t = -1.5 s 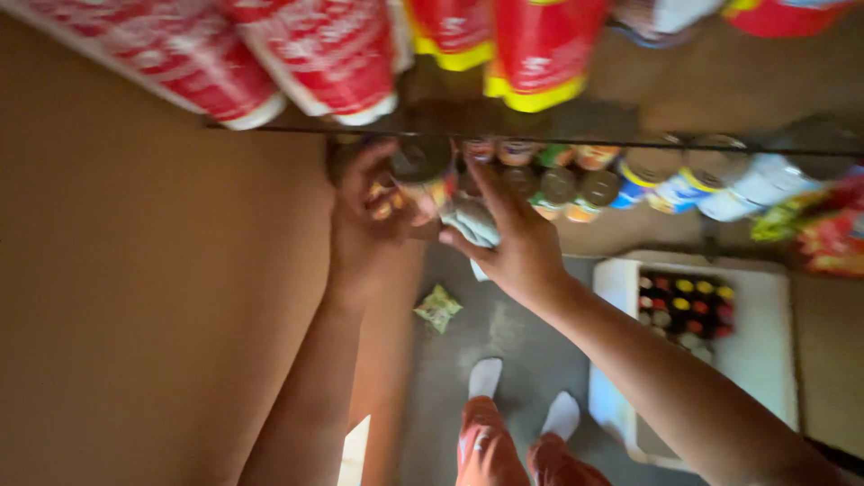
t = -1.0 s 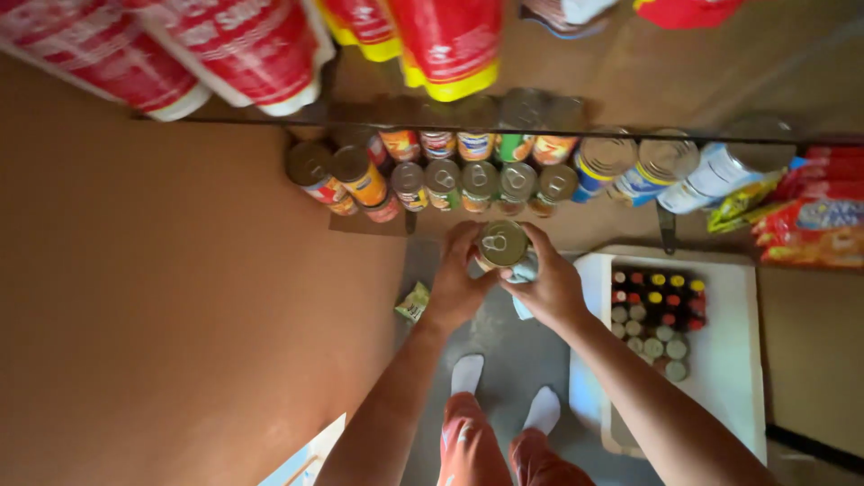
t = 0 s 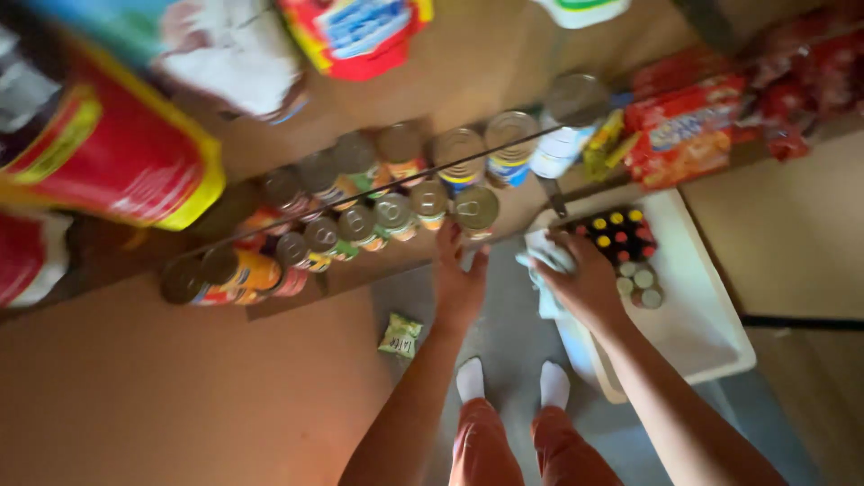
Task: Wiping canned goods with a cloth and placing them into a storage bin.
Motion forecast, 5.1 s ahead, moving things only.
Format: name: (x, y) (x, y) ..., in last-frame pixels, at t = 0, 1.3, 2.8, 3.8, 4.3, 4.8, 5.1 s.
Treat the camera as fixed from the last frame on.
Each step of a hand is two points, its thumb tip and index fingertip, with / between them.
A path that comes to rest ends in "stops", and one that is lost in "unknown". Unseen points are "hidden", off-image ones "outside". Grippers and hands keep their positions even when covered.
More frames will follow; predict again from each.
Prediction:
light blue cloth: (547, 267) (649, 292) (750, 372) (677, 411) (695, 398) (726, 435) (699, 445)
red and yellow pull-tab can: (475, 213) hidden (482, 232) stops
red can with blue stripe: hidden hidden (652, 365) (617, 413) (624, 387) (669, 407) (636, 378)
left hand: (485, 250)/(450, 218) (609, 309)/(609, 298) (671, 378)/(690, 362) (618, 396)/(640, 382) (669, 421)/(587, 330) (715, 477)/(642, 349) (677, 438)/(627, 362)
right hand: (532, 266)/(549, 238) (639, 298)/(663, 285) (742, 329)/(742, 313) (692, 356)/(696, 355) (740, 336)/(703, 346) (720, 345)/(652, 332) (693, 362)/(651, 354)

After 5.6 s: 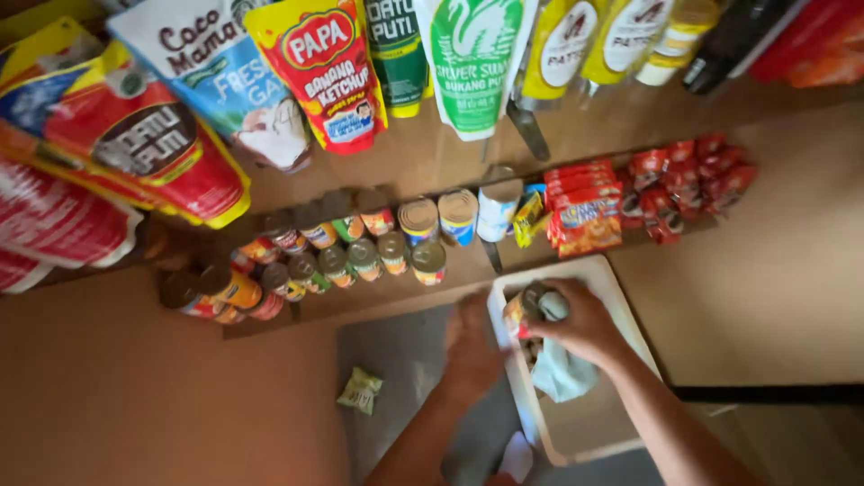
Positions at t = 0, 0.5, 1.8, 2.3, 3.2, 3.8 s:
light blue cloth: (562, 362) (538, 271) (559, 279) (592, 241) (584, 235) (562, 270)
red and yellow pull-tab can: (428, 262) (428, 254) hidden hidden hidden (516, 250)
red can with blue stripe: (531, 311) (517, 251) (522, 242) (519, 241) (530, 234) (546, 232)
left hand: (512, 345)/(478, 290) (449, 267)/(408, 256) (541, 257)/(505, 229) (534, 263)/(495, 240) (538, 255)/(505, 233) (534, 255)/(505, 234)
right hand: (527, 325)/(534, 286) (514, 268)/(528, 227) (550, 267)/(567, 257) (583, 243)/(600, 229) (567, 236)/(590, 216) (545, 250)/(567, 211)

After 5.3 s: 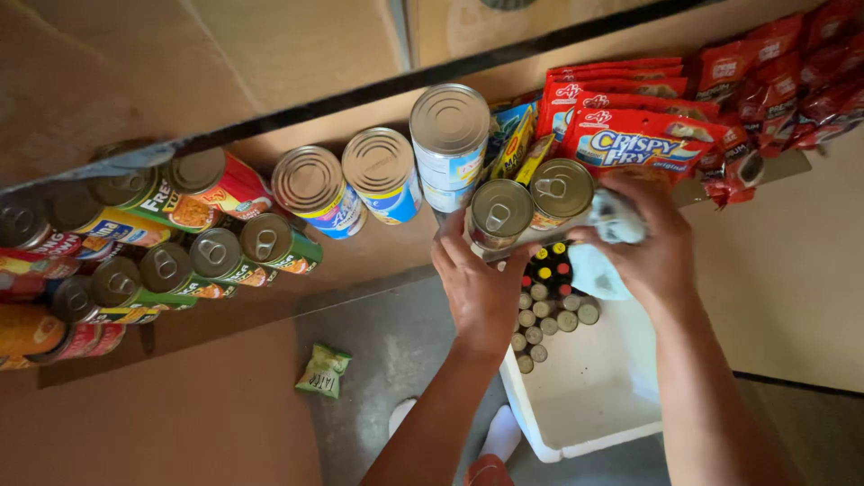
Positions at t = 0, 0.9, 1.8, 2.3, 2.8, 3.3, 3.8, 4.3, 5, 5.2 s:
light blue cloth: (605, 250) (620, 207) (695, 314) (622, 394) (583, 314) (622, 388) outside outside outside outside
Lucky label can: (589, 312) (589, 312) (589, 312) (589, 312) (596, 332) (608, 361) outside outside outside outside
left hand: (534, 247)/(463, 212) (558, 225)/(463, 191) (557, 335)/(503, 294) (547, 389)/(557, 367) (547, 348)/(547, 337) (579, 386)/(568, 336) outside outside outside outside
right hand: (571, 236)/(603, 181) (608, 191)/(629, 170) (700, 286)/(737, 278) (617, 388)/(632, 372) (585, 321)/(587, 304) (604, 386)/(617, 357) outside outside outside outside

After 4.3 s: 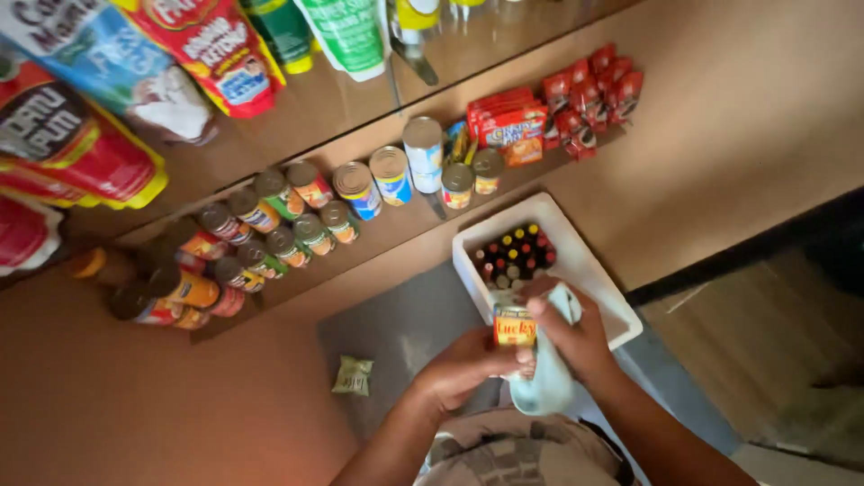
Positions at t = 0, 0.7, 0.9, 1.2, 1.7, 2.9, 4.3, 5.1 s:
light blue cloth: (548, 362) (542, 299) (538, 314) (544, 311) (538, 300) (526, 328) (573, 235) (546, 286)
Lucky label can: (514, 337) (485, 281) (479, 281) (505, 302) (484, 289) (458, 262) (429, 190) (429, 190)
left hand: (521, 351)/(526, 351) (487, 282)/(496, 273) (509, 305)/(478, 255) (516, 344)/(508, 270) (518, 325)/(487, 262) (475, 285)/(448, 244) (462, 259)/(436, 239) (520, 309)/(520, 301)
right hand: (532, 301)/(528, 290) (546, 250)/(543, 250) (549, 234)/(514, 239) (532, 243)/(495, 255) (534, 252)/(515, 262) (524, 276)/(517, 295) (583, 214)/(582, 195) (545, 297)/(543, 277)

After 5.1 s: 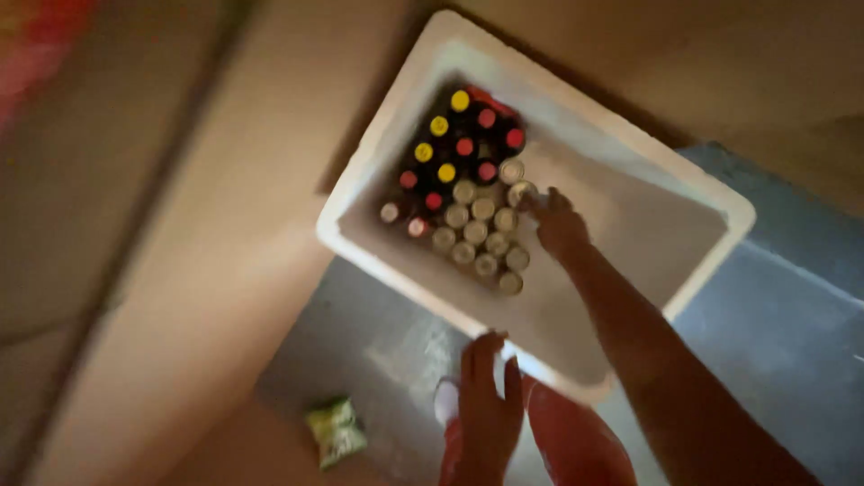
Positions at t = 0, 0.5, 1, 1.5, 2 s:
gold-lidded pull-tab can: (521, 196) (544, 216) hidden hidden hidden
right hand: (544, 226)/(526, 192) (545, 240)/(540, 204) outside unknown

